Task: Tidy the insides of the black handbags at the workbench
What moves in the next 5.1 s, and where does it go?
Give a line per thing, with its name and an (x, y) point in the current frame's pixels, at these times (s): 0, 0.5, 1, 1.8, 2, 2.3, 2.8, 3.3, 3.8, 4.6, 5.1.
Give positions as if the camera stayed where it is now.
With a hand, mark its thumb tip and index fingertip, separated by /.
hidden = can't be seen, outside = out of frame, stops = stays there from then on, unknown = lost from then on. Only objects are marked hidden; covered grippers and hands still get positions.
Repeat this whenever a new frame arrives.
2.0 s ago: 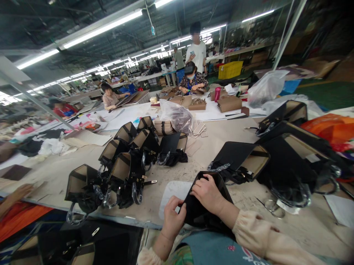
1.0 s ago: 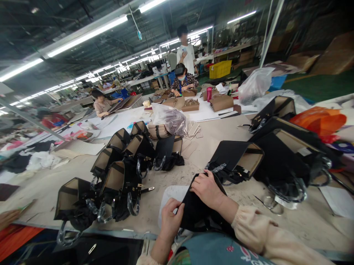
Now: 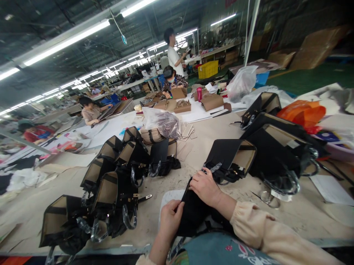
left hand: (182, 203)/(184, 208) (181, 202)/(183, 209) (185, 199)/(185, 196) (185, 192)/(185, 200) (185, 192)/(187, 197) (188, 186)/(189, 184) (186, 185)/(188, 189) (188, 181)/(189, 186) (190, 182)/(190, 182) (189, 184)/(191, 182) (191, 180)/(189, 183)
right hand: (190, 187)/(193, 188) (189, 186)/(192, 188) (188, 185)/(192, 185) (190, 180)/(194, 181) (190, 179)/(194, 180) (190, 179)/(194, 179) (192, 177)/(195, 177) stops

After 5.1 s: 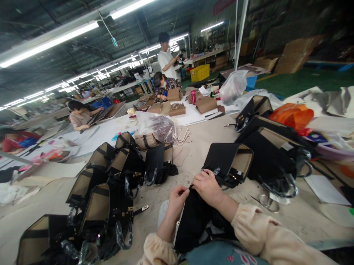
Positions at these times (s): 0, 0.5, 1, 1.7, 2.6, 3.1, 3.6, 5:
black handbag with lining pulled out: (199, 216) (199, 216) (200, 217) (204, 220) (203, 230) (201, 258) outside outside
left hand: (190, 190)/(189, 194) (190, 187)/(189, 193) (188, 191)/(191, 196) (181, 212)/(191, 216) (179, 227)/(175, 245) (170, 247)/(166, 260) outside outside
right hand: (193, 186)/(195, 188) (194, 185)/(195, 187) (193, 187)/(195, 188) (199, 191)/(193, 180) (233, 229)/(225, 220) unknown

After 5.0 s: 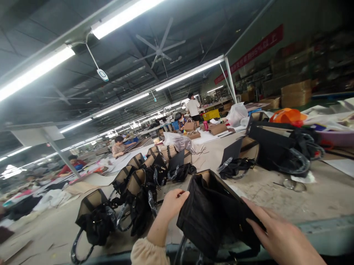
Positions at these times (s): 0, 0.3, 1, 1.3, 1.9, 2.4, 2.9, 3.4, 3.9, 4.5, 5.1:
black handbag with lining pulled out: (216, 216) (217, 213) (218, 211) (219, 207) (219, 200) (223, 202) (215, 194) stops
left hand: (188, 193)/(187, 201) (193, 187)/(190, 195) (194, 181)/(189, 189) (195, 180)/(191, 186) (195, 185)/(192, 191) (222, 187)/(218, 177) (214, 172)/(212, 178) (213, 172)/(211, 177) (212, 172)/(210, 177) (207, 175)/(203, 177) (205, 171)/(202, 175)

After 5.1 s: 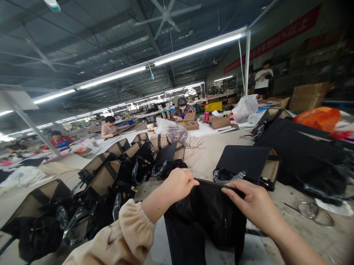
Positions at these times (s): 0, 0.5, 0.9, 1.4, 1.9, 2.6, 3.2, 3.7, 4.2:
black handbag with lining pulled out: (204, 222) (202, 221) (202, 223) (221, 224) (217, 223) (216, 224) (236, 228) (234, 227) (229, 225)
left hand: (198, 182)/(193, 186) (197, 182)/(192, 186) (198, 193)/(192, 192) (209, 184)/(201, 188) (205, 180)/(199, 184) (206, 189)/(199, 187) (217, 181)/(210, 189) (215, 178)/(209, 185) (213, 179)/(207, 184)
right hand: (225, 188)/(224, 190) (214, 186)/(214, 185) (220, 188)/(220, 192) (238, 190)/(237, 195) (231, 191)/(230, 191) (223, 186)/(226, 196) (242, 188)/(246, 196) (240, 187)/(243, 194) (228, 184)/(231, 190)

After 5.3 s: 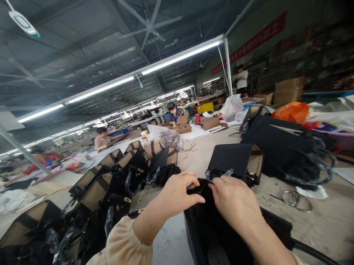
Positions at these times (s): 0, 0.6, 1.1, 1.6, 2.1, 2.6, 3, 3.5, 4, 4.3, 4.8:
black handbag with lining pulled out: (221, 227) (222, 227) (222, 227) (220, 225) (219, 226) (222, 227) (230, 228) (230, 230) (229, 230) stops
left hand: (204, 200)/(201, 187) (210, 195)/(205, 191) (202, 183)/(199, 188) (201, 182)/(199, 187) (199, 183)/(198, 188) (197, 199)/(196, 180) (206, 202)/(202, 181) (205, 194)/(206, 187) (204, 187)/(202, 191) (202, 186)/(200, 190) (200, 186)/(200, 191)

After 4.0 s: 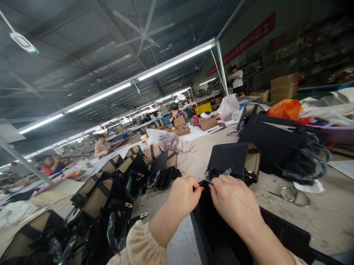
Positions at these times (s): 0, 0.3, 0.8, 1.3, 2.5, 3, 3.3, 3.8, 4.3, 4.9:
left hand: (201, 188)/(200, 192) (200, 187)/(198, 191) (198, 187)/(198, 192) (196, 201)/(192, 186) (192, 197)/(189, 189) (193, 197)/(192, 192) (194, 197)/(194, 196) (193, 195)/(193, 199) stops
right hand: (215, 185)/(216, 192) (213, 185)/(215, 193) (209, 186)/(210, 190) (209, 184)/(210, 191) (203, 186)/(200, 188) (203, 188)/(202, 192) (203, 188)/(202, 193) (201, 189)/(201, 192) (199, 190)/(196, 192) (200, 187)/(198, 193)

